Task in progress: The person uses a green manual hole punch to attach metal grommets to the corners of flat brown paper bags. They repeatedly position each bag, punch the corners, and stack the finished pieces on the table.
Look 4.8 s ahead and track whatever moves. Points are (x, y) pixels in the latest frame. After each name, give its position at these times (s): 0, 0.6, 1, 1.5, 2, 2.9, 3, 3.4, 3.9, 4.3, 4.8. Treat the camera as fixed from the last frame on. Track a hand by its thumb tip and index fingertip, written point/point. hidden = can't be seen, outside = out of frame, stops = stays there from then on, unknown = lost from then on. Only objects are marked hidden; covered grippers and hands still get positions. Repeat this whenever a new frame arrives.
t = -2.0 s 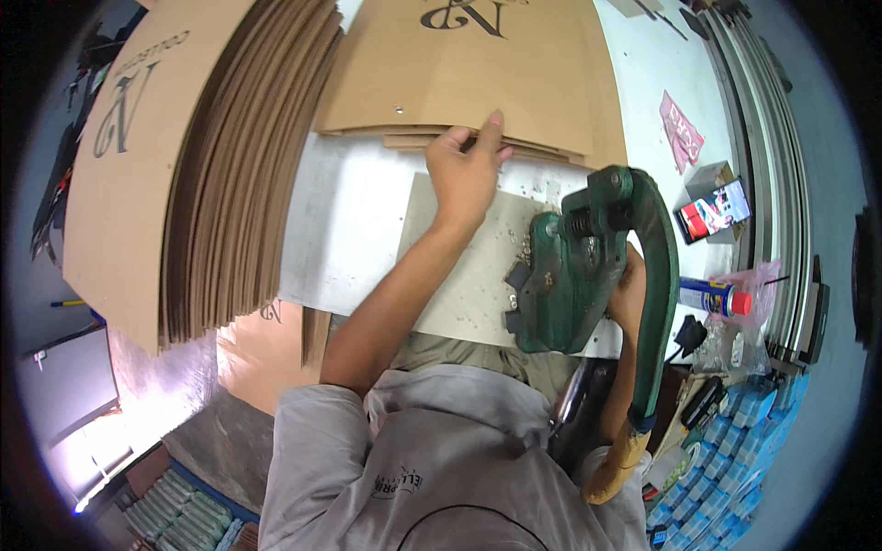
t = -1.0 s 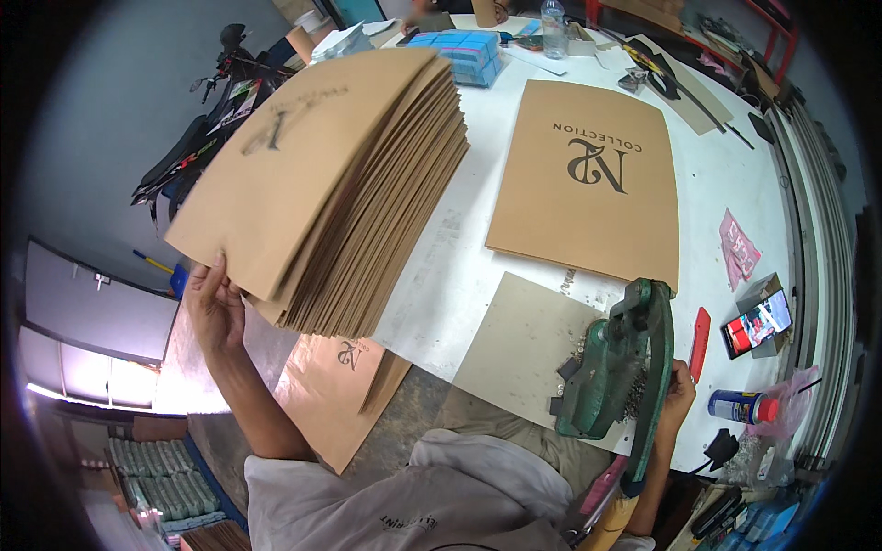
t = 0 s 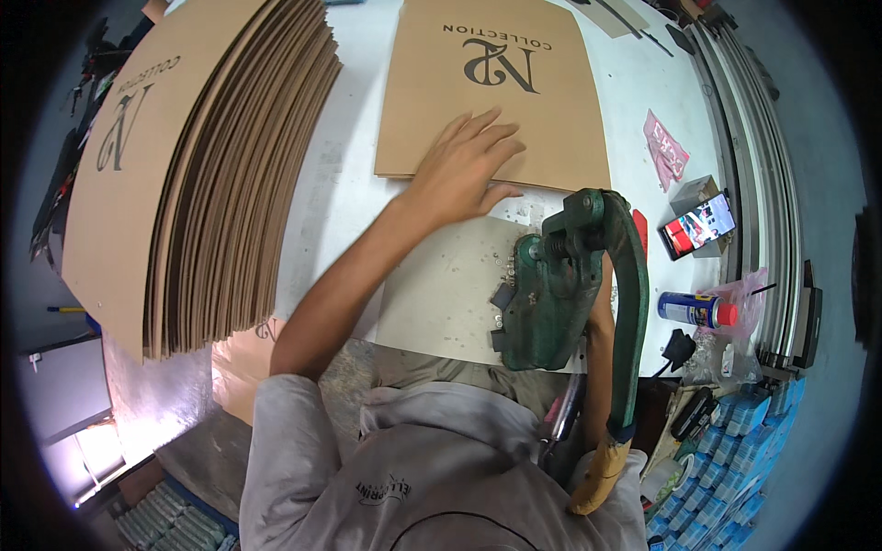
brown paper bag with logo: (492, 85) (485, 113) (482, 113) (477, 134) (483, 158) (484, 135) (494, 132) (492, 143) (489, 155) (492, 161) (476, 187)
left hand: (513, 177)/(518, 143) (509, 194)/(522, 188) (507, 198)/(520, 191) (504, 220)/(528, 207) (533, 263)/(536, 242) (484, 225)/(507, 206) (477, 233)/(496, 210) (445, 227)/(473, 200) (476, 219)/(511, 200) (493, 227)/(518, 206) (557, 261)/(558, 246)

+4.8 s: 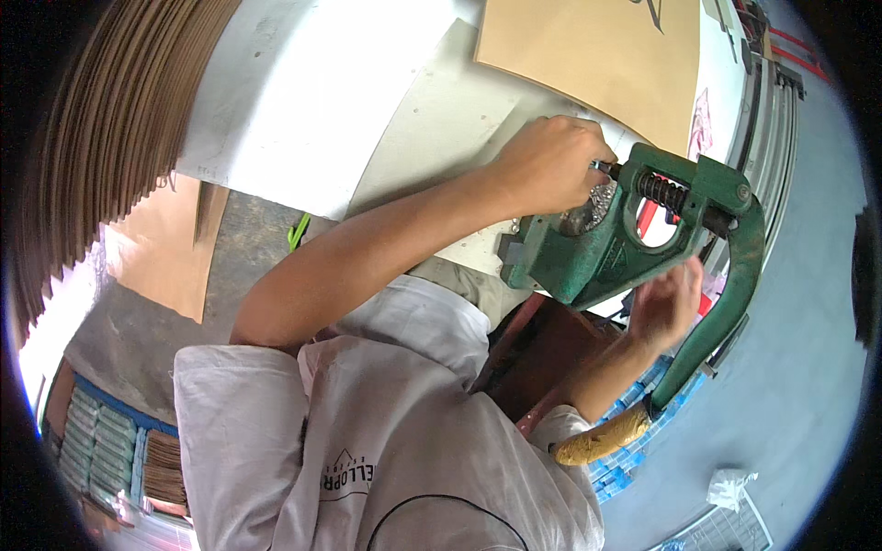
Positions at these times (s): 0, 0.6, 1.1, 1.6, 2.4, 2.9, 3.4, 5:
right hand: (675, 290)/(676, 246) (673, 534)/(739, 470) (705, 529)/(746, 495) (701, 521)/(741, 494) (685, 546)/(734, 524) outside (727, 528)/(757, 505) (705, 298)/(694, 263)

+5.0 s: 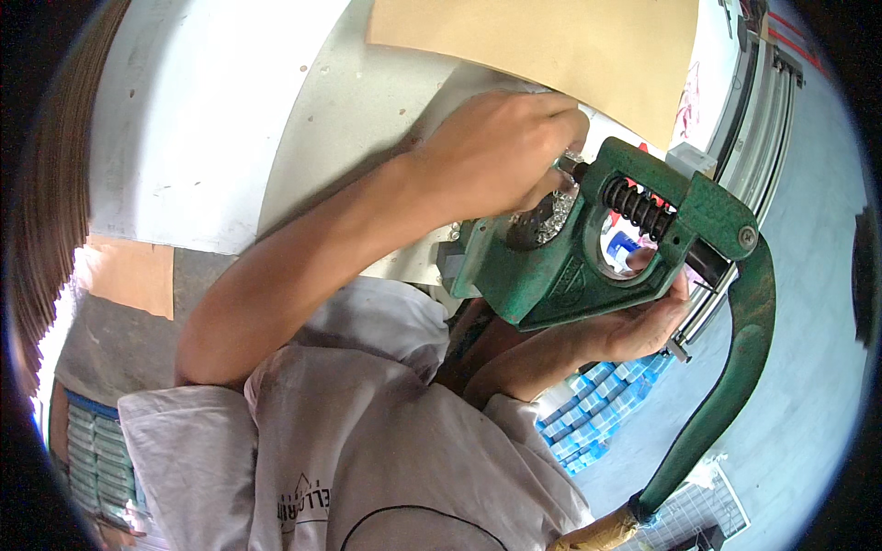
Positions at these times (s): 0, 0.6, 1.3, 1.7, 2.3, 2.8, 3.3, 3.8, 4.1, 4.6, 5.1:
green hand press with lever: (595, 248) (595, 248) (595, 248) (595, 248) (595, 248) (595, 248) (554, 292) (536, 273) (532, 278) (527, 272) (546, 260)
left hand: (552, 167)/(566, 149) (546, 164)/(560, 152) (543, 161)/(556, 142) (543, 160)/(548, 148) (546, 154)/(551, 139) (556, 161)/(574, 133) (412, 163)/(413, 131) (411, 176)/(412, 144) (408, 179)/(409, 146) (408, 182)/(409, 148) (413, 175)/(411, 144)
right hand: (676, 311)/(669, 266) (669, 263)/(648, 233) (661, 264)/(648, 236) (650, 262)/(638, 223) (635, 291)/(618, 253) (638, 360)/(628, 317) (593, 447)/(620, 382) (603, 403)/(650, 374) (600, 405)/(650, 377) (594, 413)/(652, 386) (632, 421)/(655, 371)

